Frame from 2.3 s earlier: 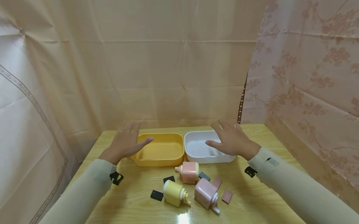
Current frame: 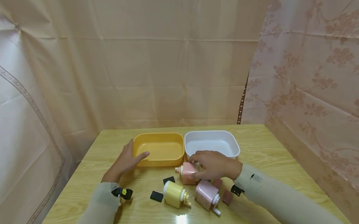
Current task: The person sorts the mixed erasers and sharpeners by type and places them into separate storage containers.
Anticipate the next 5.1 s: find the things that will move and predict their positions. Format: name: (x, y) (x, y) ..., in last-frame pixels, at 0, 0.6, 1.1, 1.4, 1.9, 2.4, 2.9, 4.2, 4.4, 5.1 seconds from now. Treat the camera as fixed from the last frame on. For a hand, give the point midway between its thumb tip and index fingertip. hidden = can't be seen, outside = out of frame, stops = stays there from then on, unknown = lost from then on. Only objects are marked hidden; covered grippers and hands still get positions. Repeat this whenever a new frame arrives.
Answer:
salmon pink pencil sharpener: (189, 173) (189, 173) (189, 173) (189, 172) (189, 173) (189, 173) (188, 170) (184, 161) (183, 160) (178, 153)
left hand: (140, 144) (142, 148) stops
right hand: (190, 170) (192, 172) (192, 173) (191, 172) (191, 172) (191, 171) (190, 167) (186, 159) (185, 158) (180, 151)

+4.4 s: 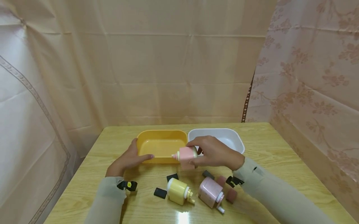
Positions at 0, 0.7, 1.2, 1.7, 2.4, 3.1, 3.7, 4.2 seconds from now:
salmon pink pencil sharpener: (187, 157) (182, 150) (178, 147) (175, 144) (172, 144) (170, 145) (166, 145) (161, 146)
right hand: (189, 155) (184, 148) (180, 145) (177, 143) (174, 142) (172, 143) (168, 143) (164, 144)

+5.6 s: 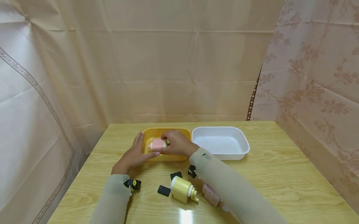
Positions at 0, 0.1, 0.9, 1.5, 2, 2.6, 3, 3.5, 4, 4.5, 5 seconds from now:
right hand: (161, 146) (160, 146) (161, 147) (161, 147) (162, 148) (161, 147) (161, 147) (163, 150) (167, 154) (173, 157) (178, 165)

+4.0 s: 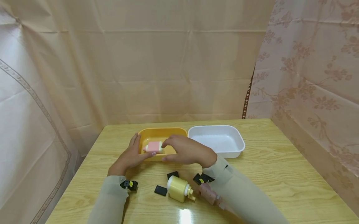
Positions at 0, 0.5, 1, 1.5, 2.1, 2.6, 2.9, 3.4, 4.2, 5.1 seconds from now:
yellow pencil sharpener: (178, 189) (178, 189) (178, 189) (178, 189) (178, 188) (177, 188) (177, 188) (177, 188) (176, 186) (177, 179)
right hand: (163, 154) (169, 157) (173, 165) (174, 181) (181, 193) (182, 194) (183, 193) (183, 193) (182, 187) (180, 179)

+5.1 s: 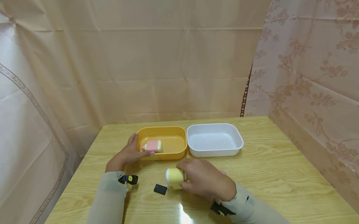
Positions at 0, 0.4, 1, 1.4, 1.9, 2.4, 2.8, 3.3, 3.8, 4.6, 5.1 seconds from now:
yellow pencil sharpener: (176, 178) (176, 176) (176, 172) (176, 171) (176, 167) (173, 162) (171, 158) (170, 151) (169, 147) (165, 139) (165, 136)
right hand: (179, 177) (180, 175) (180, 171) (180, 170) (179, 166) (176, 160) (175, 157) (174, 150) (173, 146) (169, 138) (169, 134)

